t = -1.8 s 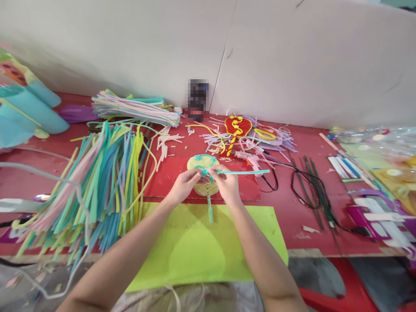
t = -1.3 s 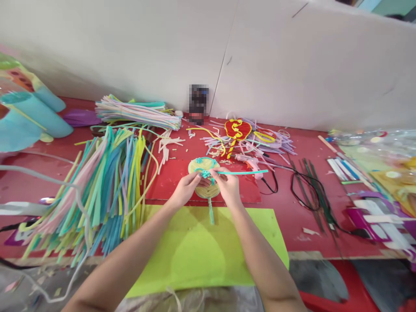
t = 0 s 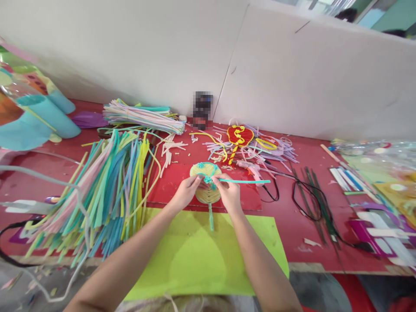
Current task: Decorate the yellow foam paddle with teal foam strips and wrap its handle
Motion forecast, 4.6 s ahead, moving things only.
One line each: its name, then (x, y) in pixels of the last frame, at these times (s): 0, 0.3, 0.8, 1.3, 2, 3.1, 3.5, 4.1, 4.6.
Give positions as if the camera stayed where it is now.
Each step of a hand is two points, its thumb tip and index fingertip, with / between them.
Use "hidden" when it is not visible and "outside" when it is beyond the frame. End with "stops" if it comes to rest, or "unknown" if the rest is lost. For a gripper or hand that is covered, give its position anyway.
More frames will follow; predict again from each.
teal pipe cleaner strip: (237, 181) (237, 182) (236, 177) (235, 176) (236, 178) (229, 169) (232, 172) (232, 177) (233, 176)
right hand: (215, 178)/(213, 179) (214, 180)/(212, 180) (214, 178)/(213, 179) (214, 178)/(213, 178) (214, 181)/(214, 181) (207, 184)/(205, 182) (208, 184)/(206, 183) stops

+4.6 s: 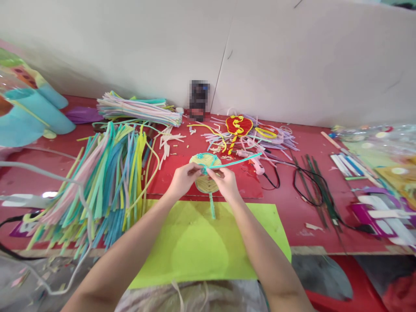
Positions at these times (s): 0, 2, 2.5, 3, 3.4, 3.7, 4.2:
teal pipe cleaner strip: (233, 163) (223, 152) (222, 151) (218, 147) (210, 140) stops
scissors with yellow and red handles: (262, 133) (258, 131) (261, 126) (299, 93) (238, 162) (240, 162) (225, 175)
left hand: (203, 171)/(204, 170) (195, 163)/(196, 163) (195, 162)/(196, 162) (193, 161)/(194, 160) (186, 158)/(188, 157) stops
right hand: (209, 170)/(208, 171) (259, 131)/(263, 132) (265, 127)/(267, 127) (305, 108)/(291, 118) (247, 162)/(246, 171) (249, 164)/(244, 168) (240, 177)/(237, 171)

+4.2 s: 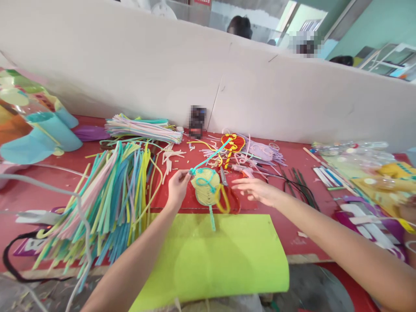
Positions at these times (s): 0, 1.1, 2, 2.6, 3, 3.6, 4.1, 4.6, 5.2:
teal pipe cleaner strip: (211, 157) (220, 156) (232, 170) (235, 175) (235, 178) (235, 184) (237, 180) (238, 186) (225, 195)
scissors with yellow and red handles: (224, 188) (243, 193) (232, 197) (233, 198) (233, 197) (233, 197) stops
left hand: (190, 173)/(192, 173) (199, 171)/(199, 171) (205, 179)/(205, 179) (206, 181)/(205, 181) (205, 182)/(204, 182) (205, 182)/(204, 182) (206, 182)/(205, 182) (207, 183)/(206, 184) (203, 180)/(203, 181)
right hand: (238, 189)/(234, 184) (239, 202)/(244, 198) (234, 207)/(239, 203) (234, 205)/(243, 199) (235, 205)/(241, 200) (236, 204)/(246, 203) (236, 204)/(245, 199) (233, 203)/(243, 198) (232, 203)/(243, 201)

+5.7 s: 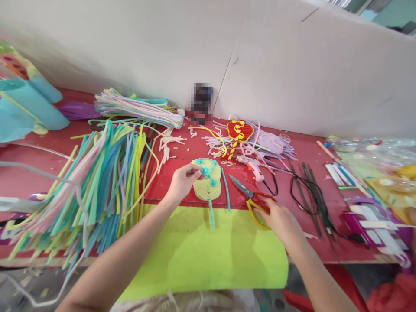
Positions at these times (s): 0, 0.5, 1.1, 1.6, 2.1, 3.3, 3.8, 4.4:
small teal pipe cleaner flower: (205, 172) (210, 179) (208, 177) (200, 178) (201, 181) (201, 178) stops
scissors with yellow and red handles: (249, 195) (258, 197) stops
pink hot glue gun: (254, 166) (254, 166) (254, 166) (254, 166) (253, 165) (231, 170) stops
left hand: (203, 171)/(202, 171) (209, 179)/(209, 178) (208, 180)/(207, 178) (198, 179)/(198, 178) stops
right hand: (259, 208)/(264, 202) (216, 180)/(215, 178) (213, 174)/(212, 175) (267, 166)/(269, 169) (253, 166)/(257, 170) (230, 183)/(240, 174) stops

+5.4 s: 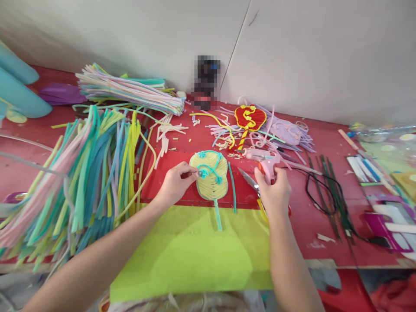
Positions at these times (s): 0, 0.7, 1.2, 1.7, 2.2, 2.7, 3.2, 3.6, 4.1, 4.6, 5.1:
pink hot glue gun: (265, 159) (280, 165) (275, 172) stops
right hand: (257, 171)/(269, 168) (275, 172)/(281, 175) (245, 166)/(235, 155) (244, 180)/(225, 167) (208, 179)/(207, 173) (208, 178)/(208, 174) (208, 178)/(207, 172) (207, 177)/(207, 173) stops

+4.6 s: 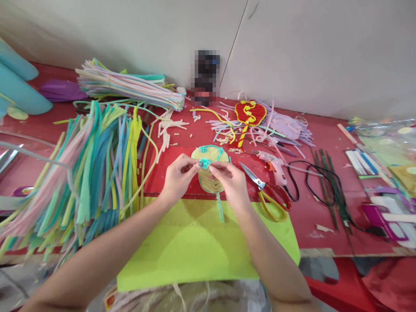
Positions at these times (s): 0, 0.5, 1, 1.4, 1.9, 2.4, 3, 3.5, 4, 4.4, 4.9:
small teal pipe cleaner flower: (205, 164) (206, 163) (210, 169) (208, 171) (208, 175) (208, 174) (209, 182) (210, 181) (210, 182) (210, 177) (213, 181)
left hand: (201, 164)/(202, 165) (201, 164)/(204, 165) (204, 163)/(205, 175) (205, 167)/(203, 174) (205, 171)/(206, 172) (206, 171)/(206, 171) (204, 173)/(206, 174) (205, 173)/(209, 172) (210, 178)/(211, 177) (211, 173)/(208, 173) (211, 177)/(209, 179)
right hand: (212, 169)/(211, 166) (211, 169)/(210, 169) (221, 175)/(214, 169) (223, 171)/(216, 164) (214, 172)/(213, 172) (213, 173)/(212, 174) (215, 178)/(215, 180) (241, 182)/(238, 184) (236, 185)/(232, 187) (240, 183)/(235, 184) (219, 185)/(217, 186)

